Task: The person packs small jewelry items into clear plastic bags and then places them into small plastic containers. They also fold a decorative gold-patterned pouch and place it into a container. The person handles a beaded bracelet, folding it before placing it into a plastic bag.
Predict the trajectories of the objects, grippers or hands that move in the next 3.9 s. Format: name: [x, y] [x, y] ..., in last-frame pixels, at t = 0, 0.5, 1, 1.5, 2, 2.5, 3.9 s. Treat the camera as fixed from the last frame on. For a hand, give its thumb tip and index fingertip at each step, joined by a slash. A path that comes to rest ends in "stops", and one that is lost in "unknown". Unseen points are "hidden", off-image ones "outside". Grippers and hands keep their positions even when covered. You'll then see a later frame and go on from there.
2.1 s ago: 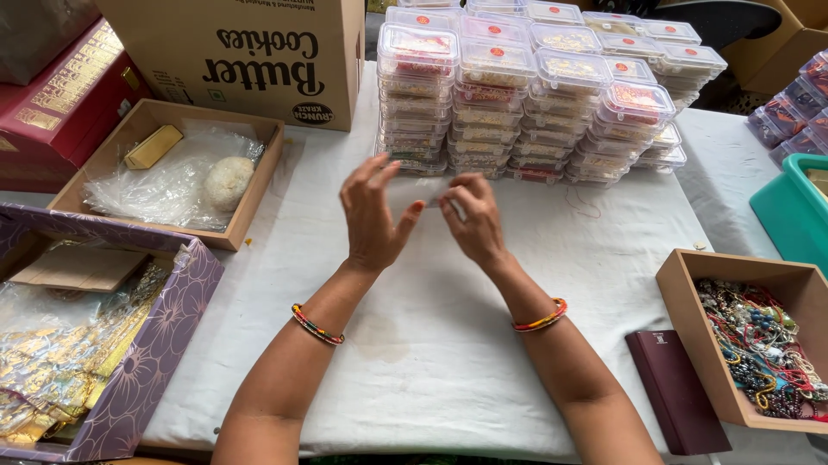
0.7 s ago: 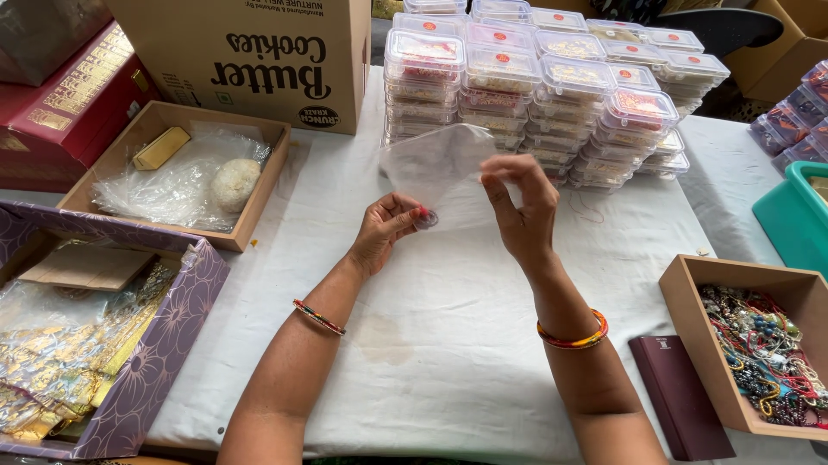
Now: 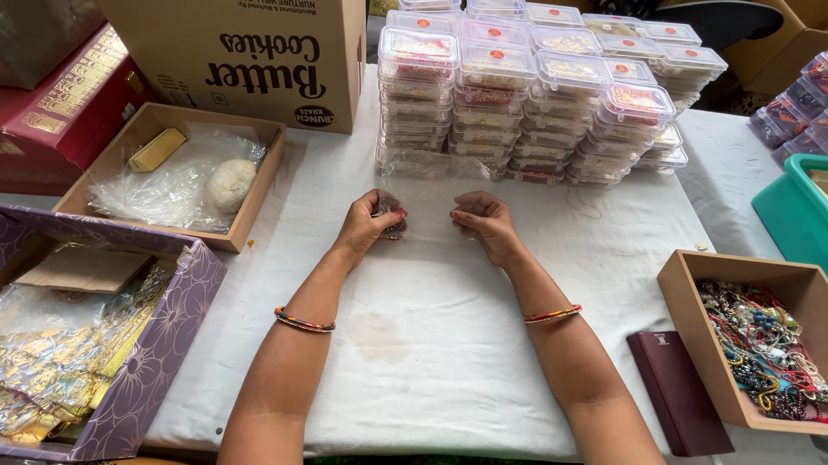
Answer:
clear plastic bag with beaded bracelet: [431, 198] [430, 198] [426, 210] [428, 187] [427, 200] [425, 215] [429, 203]
left hand: [401, 212]/[398, 208] [391, 206]/[394, 207] [371, 204]/[387, 201] [380, 199]/[381, 186] [384, 202]/[383, 201] [378, 206]/[384, 204] [424, 219]/[426, 218]
right hand: [456, 212]/[458, 201] [460, 207]/[460, 202] [474, 205]/[467, 202] [467, 200]/[466, 199] [466, 202]/[470, 201] [468, 208]/[467, 198] [438, 217]/[436, 215]

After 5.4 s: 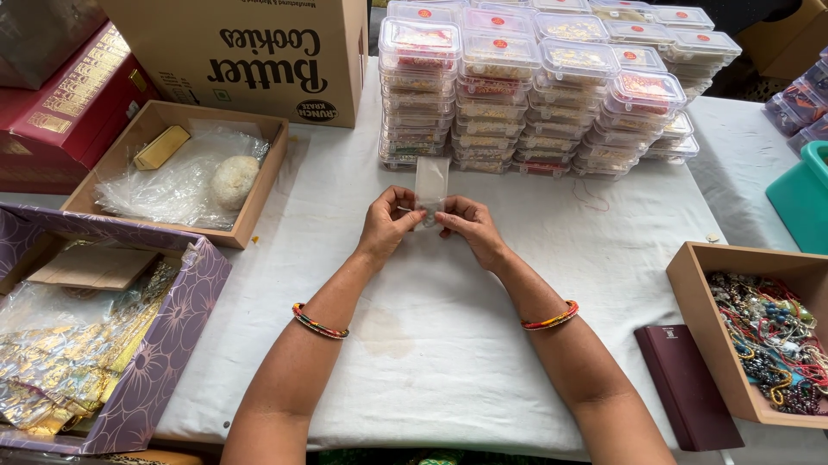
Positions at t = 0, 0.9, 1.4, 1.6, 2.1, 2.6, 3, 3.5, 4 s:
clear plastic bag with beaded bracelet: [431, 194] [436, 223] [437, 230] [437, 231] [437, 235] [431, 216] [434, 221] [423, 225] [425, 208]
left hand: [423, 211]/[419, 201] [434, 225]/[432, 219] [433, 231]/[431, 226] [431, 232]/[430, 229] [430, 231]/[432, 227] [425, 214]/[423, 214] [422, 213]/[422, 216] [410, 212]/[417, 207] [422, 209]/[417, 205]
right hand: [439, 216]/[435, 214] [450, 199]/[445, 207] [441, 210]/[445, 199] [442, 213]/[445, 206] [445, 207]/[456, 208] [436, 214]/[431, 205] [438, 212]/[434, 207] [421, 234]/[418, 207] [433, 215]/[430, 210]

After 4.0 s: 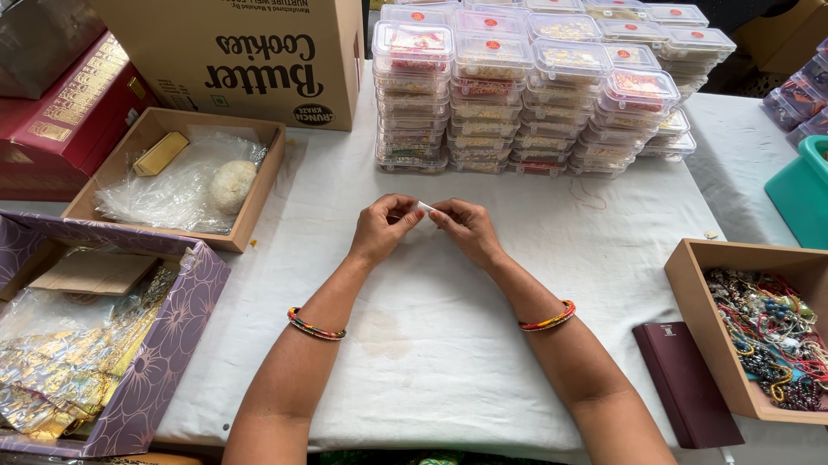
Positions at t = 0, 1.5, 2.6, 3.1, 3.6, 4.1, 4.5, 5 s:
clear plastic bag with beaded bracelet: [424, 209] [421, 213] [431, 225] [434, 222] [429, 224] [417, 213] [426, 221] [430, 212]
left hand: [420, 210]/[416, 206] [420, 212]/[419, 202] [433, 233]/[428, 200] [430, 221]/[427, 203] [423, 220]/[421, 204] [411, 208]/[408, 192] [423, 218]/[415, 192] [421, 224]/[408, 190]
right hand: [432, 216]/[430, 212] [428, 218]/[426, 215] [442, 202]/[436, 193] [441, 202]/[444, 187] [451, 191]/[447, 185] [439, 205]/[441, 185] [438, 205]/[431, 199] [443, 200]/[442, 196]

